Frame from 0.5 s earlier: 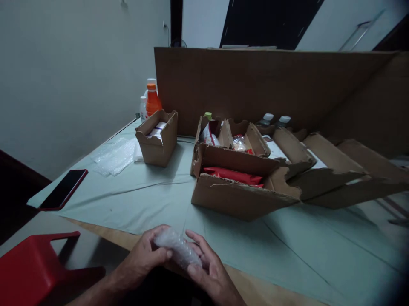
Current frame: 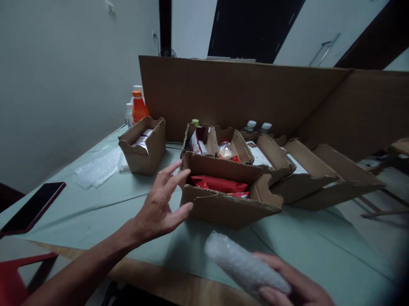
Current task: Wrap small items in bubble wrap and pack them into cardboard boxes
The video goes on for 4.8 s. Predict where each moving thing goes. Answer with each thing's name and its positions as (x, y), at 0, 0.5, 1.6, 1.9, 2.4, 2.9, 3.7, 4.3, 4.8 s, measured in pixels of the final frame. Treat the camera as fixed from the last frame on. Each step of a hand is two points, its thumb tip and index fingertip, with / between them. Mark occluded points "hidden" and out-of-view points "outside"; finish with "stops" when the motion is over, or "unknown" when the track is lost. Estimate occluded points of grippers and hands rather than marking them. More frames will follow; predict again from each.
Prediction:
rolled bubble wrap: (198, 226) (238, 182) (193, 186) (201, 189) (194, 194) (138, 219) (135, 205) hidden hidden
cardboard box of red snack packets: (225, 192) (225, 199) (223, 192) (234, 199) (242, 202) (169, 206) (144, 184) (164, 159) (167, 148)
left hand: (186, 204)/(191, 181) (189, 210)/(196, 209) (184, 205)/(172, 175) (208, 211)/(194, 180) (205, 228)/(180, 181) (145, 241)/(123, 212) (150, 246)/(130, 221) (178, 201)/(166, 178) (177, 190)/(170, 178)

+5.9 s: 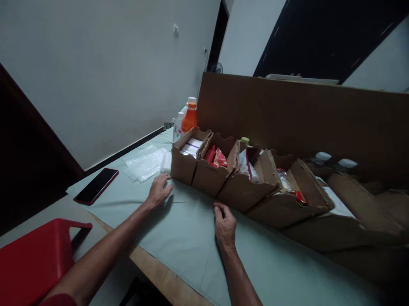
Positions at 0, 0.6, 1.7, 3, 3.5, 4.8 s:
cardboard box of white and purple cartons: (189, 156) (183, 155) (192, 223) (312, 252) (316, 260) (316, 260)
long bubble wrap sheet: (166, 163) (166, 163) (166, 163) (171, 166) (188, 207) (174, 238)
left hand: (172, 187)/(175, 181) (166, 183)/(169, 179) (157, 197)/(157, 197) (172, 170)/(170, 171) (179, 206)/(183, 200) (152, 212)/(152, 201)
right hand: (217, 206)/(213, 204) (183, 159)/(183, 148) (216, 283)/(231, 244) (310, 301)/(315, 295) outside (207, 248)/(205, 243)

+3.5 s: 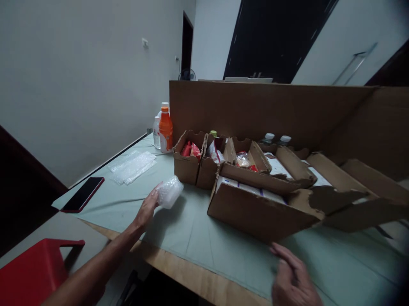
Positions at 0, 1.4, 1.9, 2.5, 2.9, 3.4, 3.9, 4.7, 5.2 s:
long bubble wrap sheet: (169, 192) (162, 221) (203, 242) (204, 242) (207, 246) (195, 236) (201, 241) (212, 251) (216, 258)
left hand: (159, 190)/(165, 188) (138, 201)/(139, 195) (163, 216)/(166, 205) (229, 251)/(227, 244) (206, 236)/(210, 227) (212, 255)/(223, 245) (212, 256)/(221, 244) (184, 234)/(186, 214) (186, 243)/(194, 243)
right hand: (282, 258)/(273, 248) (190, 223)/(189, 220) (254, 258)/(252, 259) (238, 269)/(237, 263) (238, 263)/(232, 252) (223, 260)/(219, 244) (234, 253)/(238, 257) (241, 262)/(243, 254) (250, 272)/(239, 260)

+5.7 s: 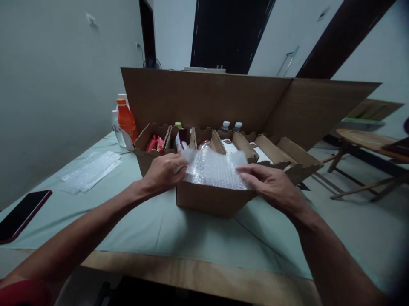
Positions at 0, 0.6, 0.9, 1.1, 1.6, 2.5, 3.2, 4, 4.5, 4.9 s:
cardboard box of white and purple cartons: (214, 190) (214, 190) (214, 190) (214, 190) (214, 190) (185, 179) (125, 188) (115, 176) (125, 154) (125, 149)
long bubble wrap sheet: (213, 168) (215, 170) (214, 175) (214, 174) (217, 172) (184, 172) (129, 182) (115, 170) (125, 144) (126, 140)
left hand: (182, 168)/(185, 170) (187, 167)/(187, 172) (191, 172)/(190, 175) (187, 168)/(192, 170) (200, 153)/(195, 157) (158, 196)/(152, 186) (94, 194)/(95, 180) (90, 189)/(95, 182) (118, 175)/(118, 166) (122, 163)/(122, 148)
right hand: (241, 174)/(235, 174) (243, 180)/(237, 179) (239, 185)/(240, 186) (243, 179)/(236, 180) (251, 166)/(242, 167) (213, 201)/(216, 184) (147, 226)/(160, 190) unknown

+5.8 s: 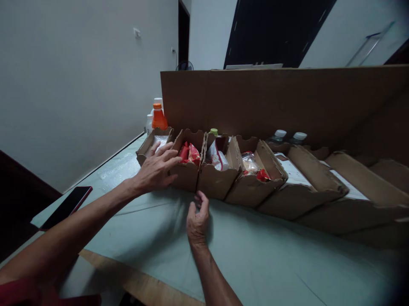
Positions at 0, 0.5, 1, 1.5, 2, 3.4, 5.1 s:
left hand: (174, 172)/(180, 160) (173, 167)/(172, 171) (207, 172)/(211, 166) (208, 173)/(205, 175) (285, 203)/(298, 189) (185, 257)/(187, 231) (172, 215)/(175, 206)
right hand: (193, 203)/(197, 192) (194, 201)/(197, 190) (219, 202)/(224, 192) (220, 206)/(222, 195) outside unknown

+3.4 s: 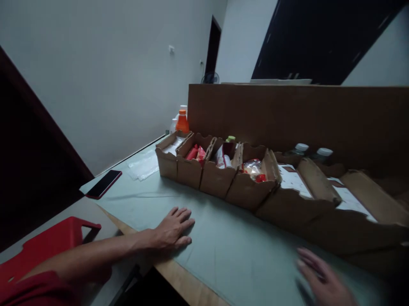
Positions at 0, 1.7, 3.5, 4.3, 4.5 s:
left hand: (191, 243)/(195, 222) (183, 206)/(186, 200) (256, 248)/(266, 251) stops

